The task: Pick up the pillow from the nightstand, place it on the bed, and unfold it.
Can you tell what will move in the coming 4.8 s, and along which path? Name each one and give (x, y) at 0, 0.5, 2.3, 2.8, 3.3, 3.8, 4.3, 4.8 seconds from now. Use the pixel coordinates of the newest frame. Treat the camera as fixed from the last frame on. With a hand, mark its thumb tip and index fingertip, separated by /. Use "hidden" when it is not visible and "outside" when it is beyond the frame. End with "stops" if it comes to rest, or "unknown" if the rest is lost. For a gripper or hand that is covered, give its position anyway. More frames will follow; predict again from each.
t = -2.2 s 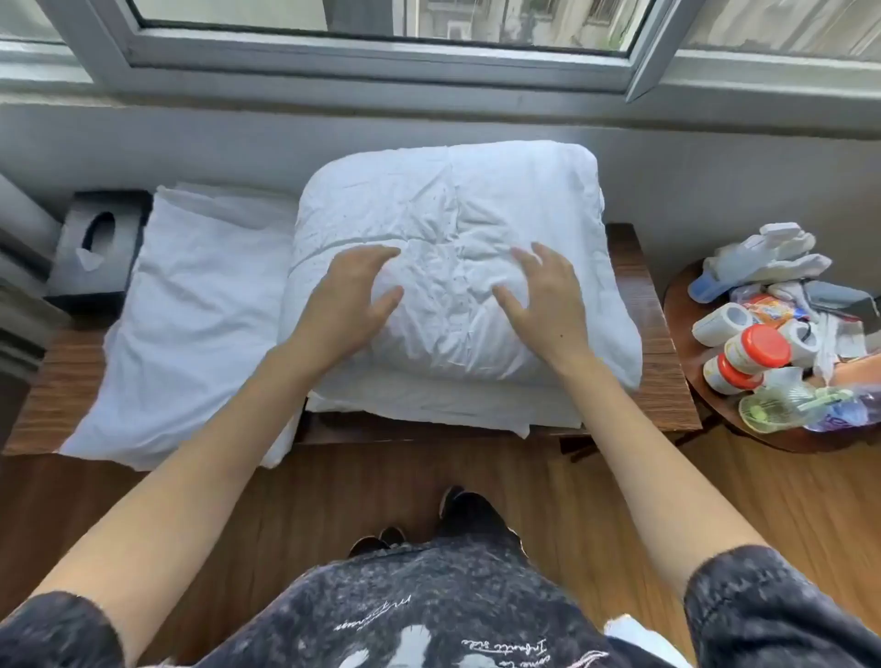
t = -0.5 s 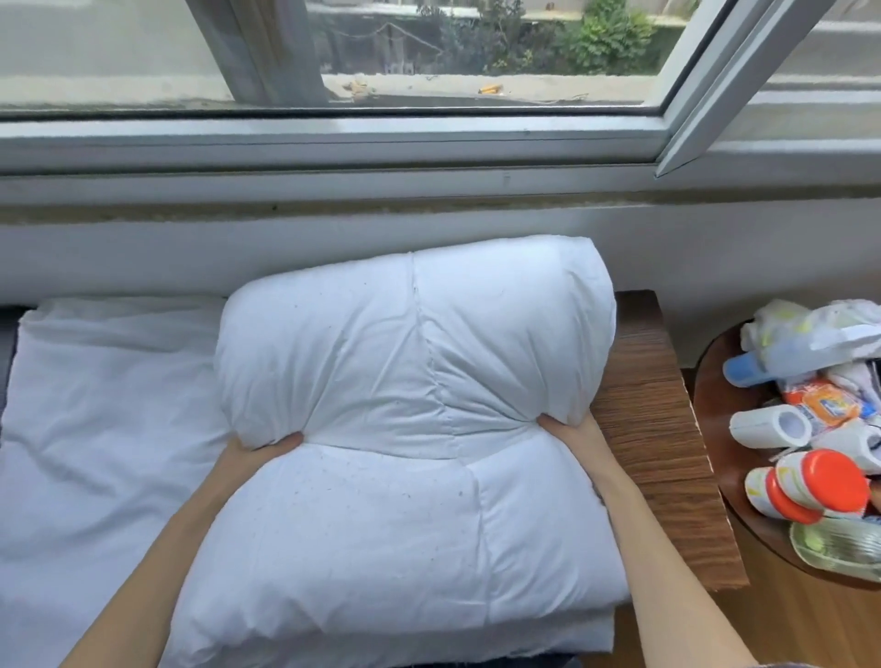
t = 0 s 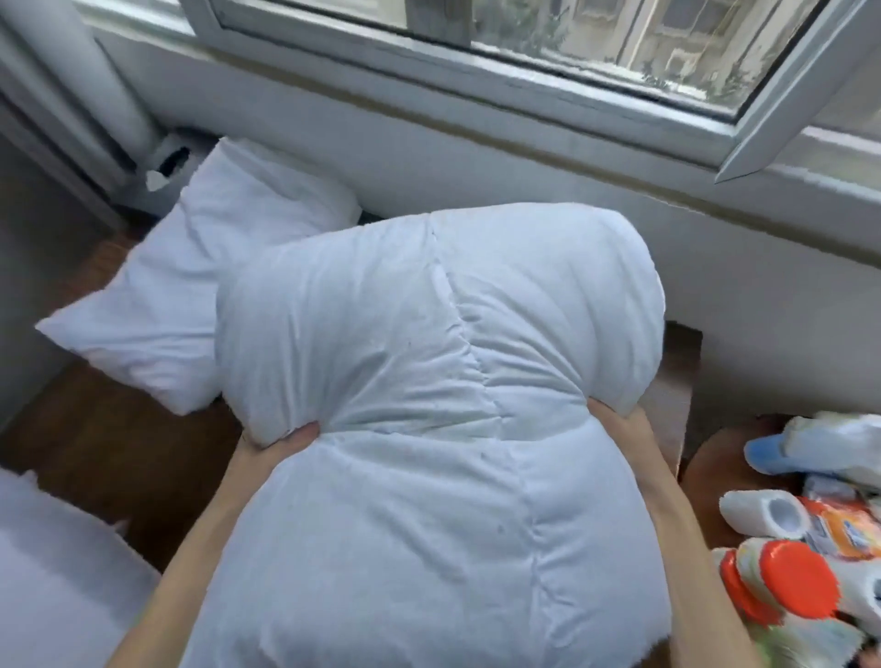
white quilted duvet: (375, 435) (306, 632) hidden hidden outside outside outside outside

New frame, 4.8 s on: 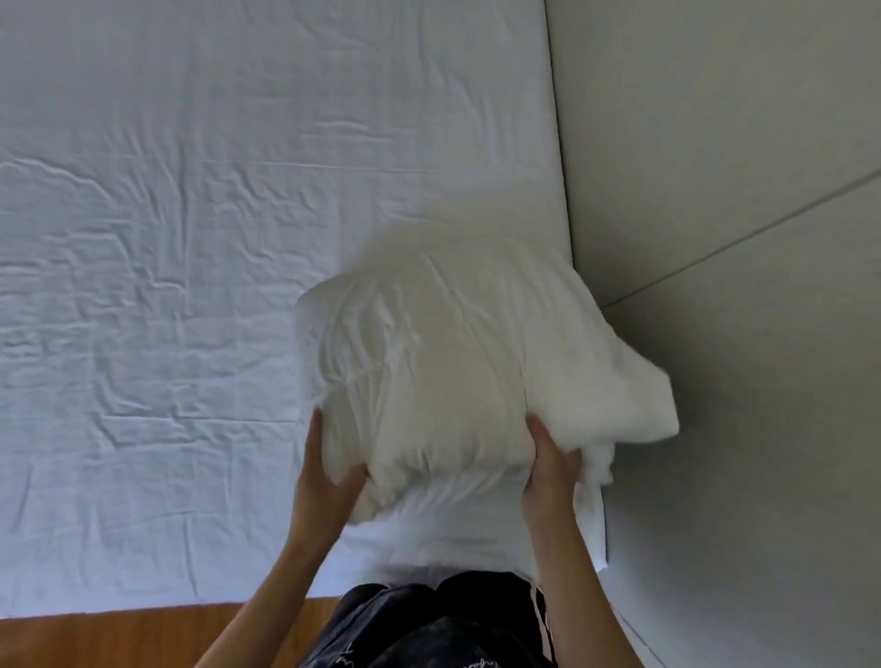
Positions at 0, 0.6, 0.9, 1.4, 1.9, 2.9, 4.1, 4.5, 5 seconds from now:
white quilted duvet: (461, 379) (413, 309) (417, 309) (415, 313) (393, 317) (263, 337) (213, 339) (213, 339) (232, 328)
left hand: (370, 463)/(319, 404) (375, 382)/(352, 356) (382, 463)/(370, 429) (503, 394)/(441, 365) (395, 404)/(376, 388) (3, 458)/outside (1, 513)/(1, 469) (46, 474)/(39, 474) outside
right hand: (522, 414)/(546, 406) (534, 339)/(546, 330) (510, 418)/(555, 414) (461, 446)/(480, 409) (431, 397)/(435, 389) (3, 294)/(41, 215) (99, 531)/(133, 498) (126, 509)/(157, 478) (36, 459)/(69, 480)

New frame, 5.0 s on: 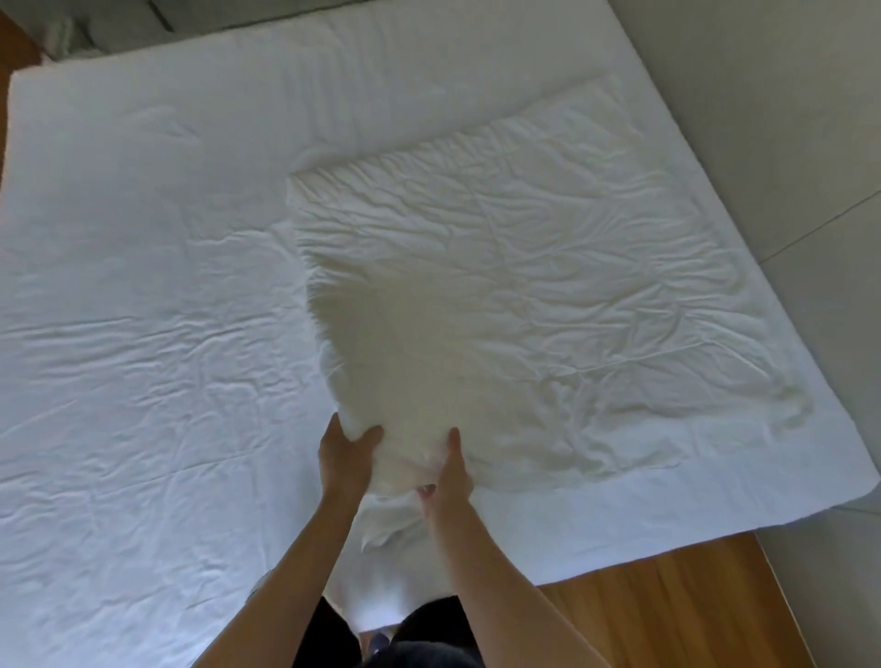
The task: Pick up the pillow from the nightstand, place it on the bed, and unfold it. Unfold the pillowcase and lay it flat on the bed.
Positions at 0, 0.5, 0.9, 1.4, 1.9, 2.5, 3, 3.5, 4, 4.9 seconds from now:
white quilted duvet: (523, 303) (482, 291) (456, 248) (464, 201) (419, 95) (511, 244) stops
left hand: (382, 427)/(367, 414) (329, 391)/(323, 368) (250, 266)/(264, 237) (301, 137)/(295, 109) outside (356, 179)/(343, 186) (356, 189)/(337, 175) (358, 204)/(341, 188) (411, 354)/(387, 350) (409, 361)/(381, 337)
right hand: (442, 423)/(440, 452) (519, 362)/(510, 358) (512, 255)/(518, 260) (559, 181)/(572, 164) outside (404, 174)/(417, 163) (411, 186)/(422, 174) (404, 190)/(417, 171) (455, 333)/(463, 307) (452, 320)/(460, 297)

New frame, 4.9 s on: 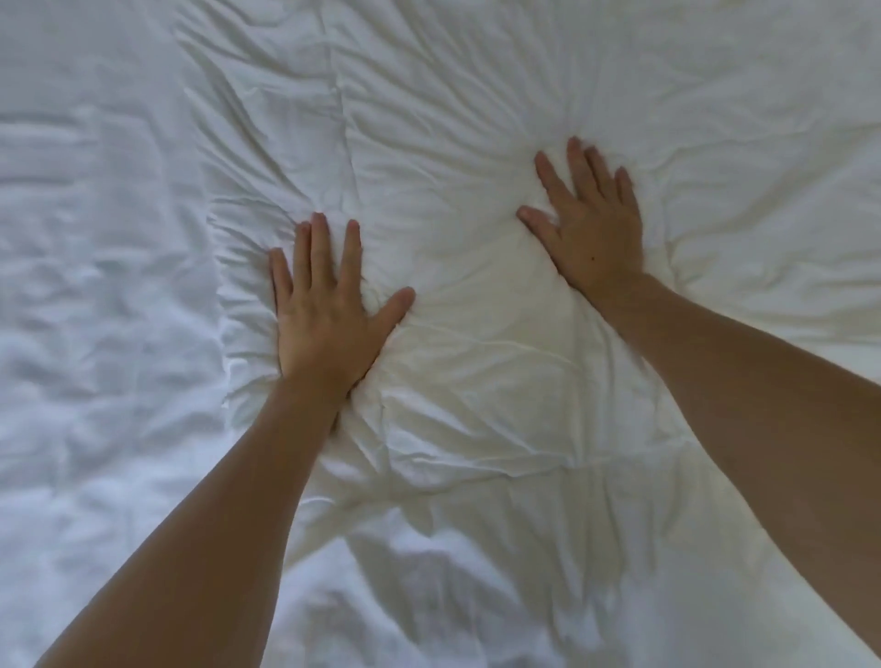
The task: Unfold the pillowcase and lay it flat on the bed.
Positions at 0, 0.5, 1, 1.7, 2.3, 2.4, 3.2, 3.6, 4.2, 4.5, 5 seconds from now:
white quilted duvet: (551, 179) (551, 179) (551, 179) (560, 209) (650, 222) (648, 236) (648, 236) (648, 236) (829, 372) outside outside
left hand: (408, 288)/(345, 218) (493, 427)/(397, 359) outside/(525, 613) (451, 661)/(472, 583) outside outside outside outside outside outside outside
right hand: (522, 207)/(540, 161) (598, 330)/(600, 272) (862, 618)/(874, 513) outside outside outside outside outside outside outside outside

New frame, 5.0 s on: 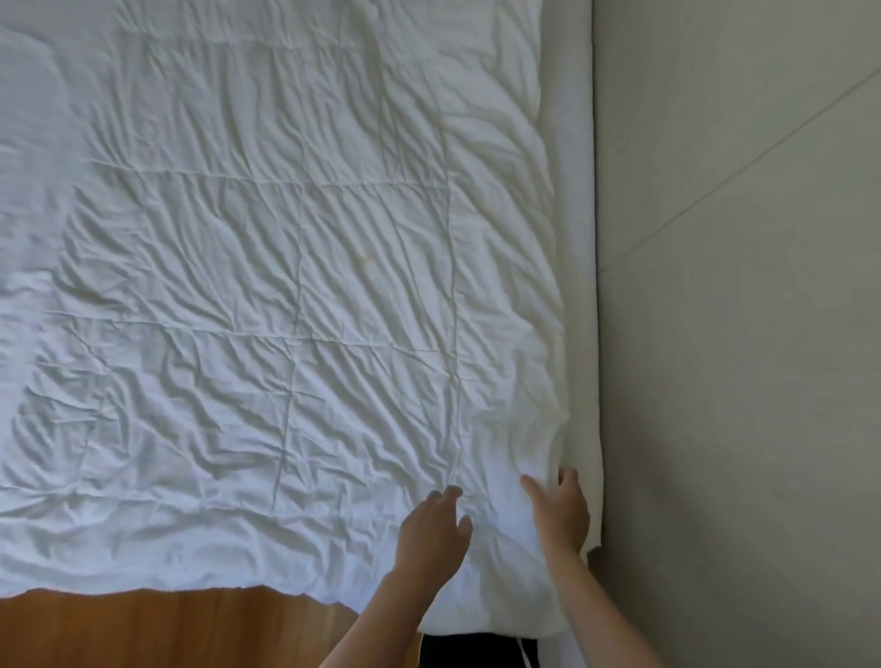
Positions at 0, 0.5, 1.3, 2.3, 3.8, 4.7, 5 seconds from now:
white quilted duvet: (310, 248) (307, 252) (303, 232) (60, 219) outside (311, 269) (311, 269)
left hand: (466, 503)/(461, 479) (480, 445)/(470, 465) (419, 454)/(420, 502) outside outside outside outside
right hand: (525, 478)/(547, 479) (471, 542)/(483, 524) (439, 561)/(462, 491) outside outside outside outside

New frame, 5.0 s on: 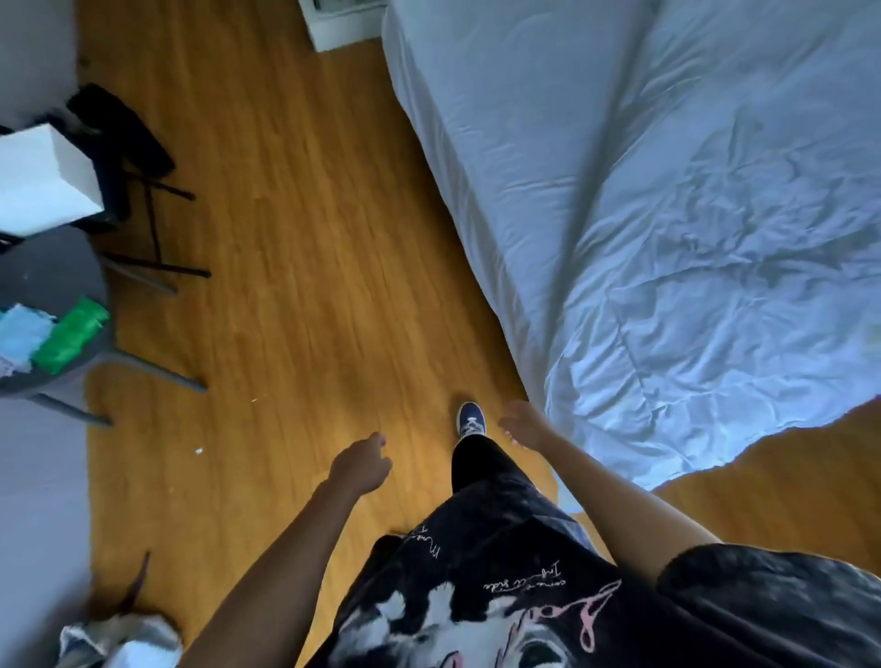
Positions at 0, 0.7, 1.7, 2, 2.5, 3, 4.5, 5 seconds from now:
left hand: (386, 456)/(383, 438) (379, 212)/(380, 214) outside outside outside outside outside (779, 10)/(814, 8)
right hand: (499, 424)/(501, 419) (454, 198)/(457, 203) outside outside outside outside outside (750, 8)/(750, 28)

